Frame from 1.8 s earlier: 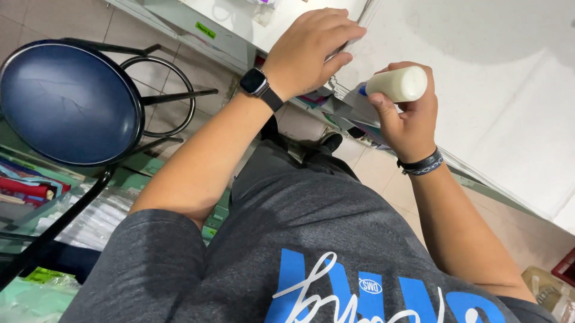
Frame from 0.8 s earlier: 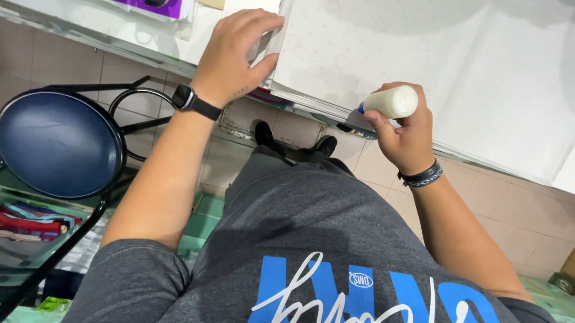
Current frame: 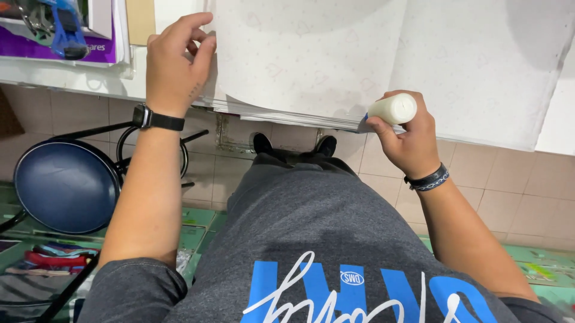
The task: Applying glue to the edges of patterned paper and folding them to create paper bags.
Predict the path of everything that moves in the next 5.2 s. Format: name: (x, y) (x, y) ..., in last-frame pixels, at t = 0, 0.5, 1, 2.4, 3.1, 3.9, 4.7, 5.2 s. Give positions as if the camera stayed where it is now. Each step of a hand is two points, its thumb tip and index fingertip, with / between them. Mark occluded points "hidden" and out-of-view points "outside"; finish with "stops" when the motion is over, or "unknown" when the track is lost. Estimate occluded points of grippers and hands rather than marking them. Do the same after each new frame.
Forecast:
white glue bottle with blue cap: (392, 109) (423, 114) (457, 118) (547, 128) outside outside outside outside
white paper sheet with red hearts: (391, 49) (395, 47) (403, 51) (432, 50) (474, 55) (463, 51) (443, 47) (439, 44)
left hand: (210, 39)/(211, 20) (220, 31)/(219, 19) (223, 28)/(242, 21) (276, 9)/(296, 2) (375, 41)/(385, 44) (407, 57)/(411, 65) (408, 83)/(423, 77) (378, 127)/(381, 122)
right hand: (371, 118)/(387, 99) (395, 124)/(413, 104) (424, 125)/(443, 107) (504, 131)/(527, 121) (544, 130)/(566, 126) (570, 84)/(560, 97) (406, 97)/(417, 81) (399, 95)/(410, 84)

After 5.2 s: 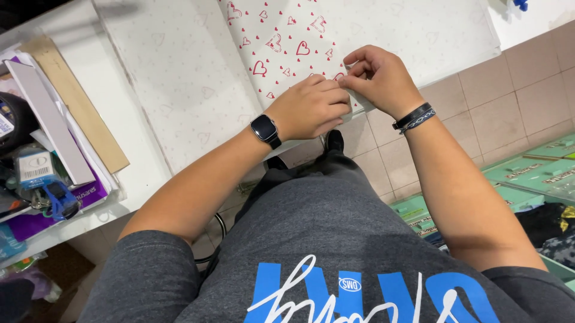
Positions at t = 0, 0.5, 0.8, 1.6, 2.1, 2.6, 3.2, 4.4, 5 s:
white paper sheet with red hearts: (346, 22) (349, 21) (348, 22) (348, 26) (336, 34) (334, 30) (336, 19) (351, 12) (379, 2)
left hand: (341, 118)/(341, 112) (340, 123)/(348, 111) (341, 124)/(350, 111) (277, 161)/(295, 137) (267, 168)/(269, 126) (262, 132)/(247, 81) (219, 3)/outside outside (233, 29)/(223, 28)
right hand: (342, 81)/(346, 67) (343, 82)/(344, 69) (344, 82)/(344, 69) (341, 82)/(345, 75) (276, 139)/(286, 108) (273, 144)/(284, 114) (270, 148)/(289, 124) outside outside

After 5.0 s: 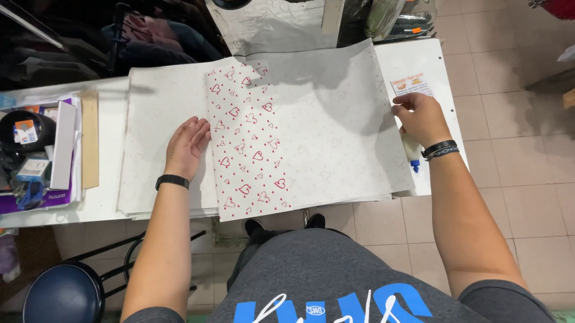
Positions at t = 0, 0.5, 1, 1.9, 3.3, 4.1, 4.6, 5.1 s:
white paper sheet with red hearts: (301, 135) (311, 137) (319, 137) (308, 137) (318, 133) stops
left hand: (193, 123)/(195, 119) (222, 139)/(217, 133) (222, 124)/(222, 118) (251, 115)/(254, 104) (326, 194)/(331, 193) stops
right hand: (396, 111)/(396, 103) (396, 109)/(398, 98) (417, 114)/(421, 108) (348, 124)/(348, 119) (329, 123)/(327, 118) stops

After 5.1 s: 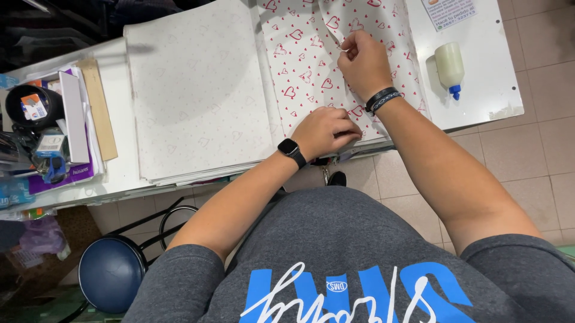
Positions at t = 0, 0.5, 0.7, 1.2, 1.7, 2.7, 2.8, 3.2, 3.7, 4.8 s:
white paper sheet with red hearts: (340, 66) (339, 57) (346, 55) (348, 55) (349, 51) (349, 65) (349, 65) stops
left hand: (358, 135)/(358, 135) (361, 137)/(358, 133) (358, 136)/(371, 132) (367, 124)/(408, 126) (369, 125)/(413, 126) (352, 138)/(354, 134) (352, 138)/(354, 135) (351, 140)/(354, 137) (349, 143)/(354, 142) (346, 145)/(359, 141)
right hand: (347, 55)/(344, 50) (370, 121)/(386, 95) (392, 126)/(420, 97) (424, 122)/(430, 114) (427, 123)/(428, 118) (369, 155)/(363, 135) (369, 155)/(363, 134) (370, 155)/(363, 133) (367, 153)/(357, 130) (377, 152)/(367, 126)

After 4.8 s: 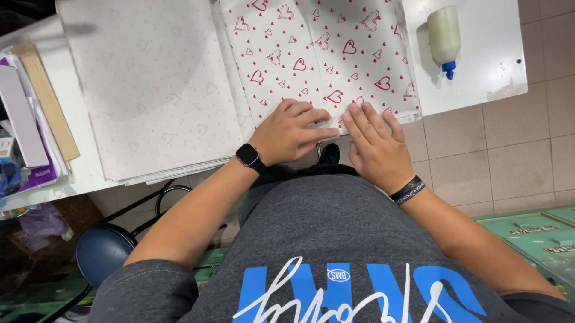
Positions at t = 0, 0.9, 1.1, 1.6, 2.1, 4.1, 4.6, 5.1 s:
white paper sheet with red hearts: (319, 47) (311, 37) (311, 32) (310, 32) (308, 36) (310, 41) (317, 38) (319, 38)
left hand: (319, 137)/(333, 132) (362, 118)/(374, 109) (378, 112)/(403, 100) (379, 104)/(412, 91) (368, 79)/(400, 61) outside unknown
right hand: (356, 141)/(342, 115) (392, 135)/(404, 100) (389, 136)/(406, 100) (387, 140)/(406, 106) (391, 140)/(405, 107) (397, 141)/(411, 106) stops

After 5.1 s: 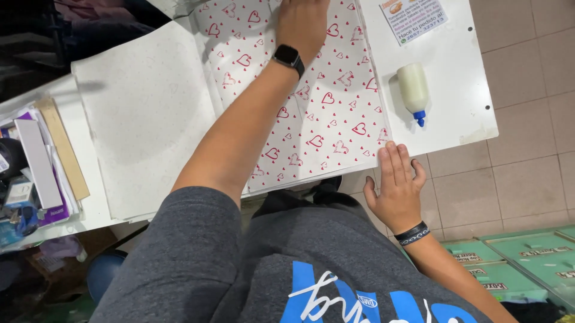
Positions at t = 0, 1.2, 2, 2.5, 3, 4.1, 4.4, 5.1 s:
white paper sheet with red hearts: (296, 88) (296, 81) (296, 81) (296, 81) (269, 101) (269, 132) (291, 169) (362, 189)
left hand: (308, 11)/(321, 6) (336, 100)/(321, 59) (311, 17)/outside (311, 138)/(304, 101) (235, 198)/(238, 205) (252, 223)/(257, 231) (273, 272)/(274, 273) (288, 226)/(287, 215)
right hand: (372, 177)/(382, 150) (321, 190)/(310, 160) (323, 191)/(315, 158) (321, 193)/(313, 166) (295, 207)/(297, 193) (309, 235)/(299, 221) (327, 227)/(331, 225) (399, 251)/(401, 243)

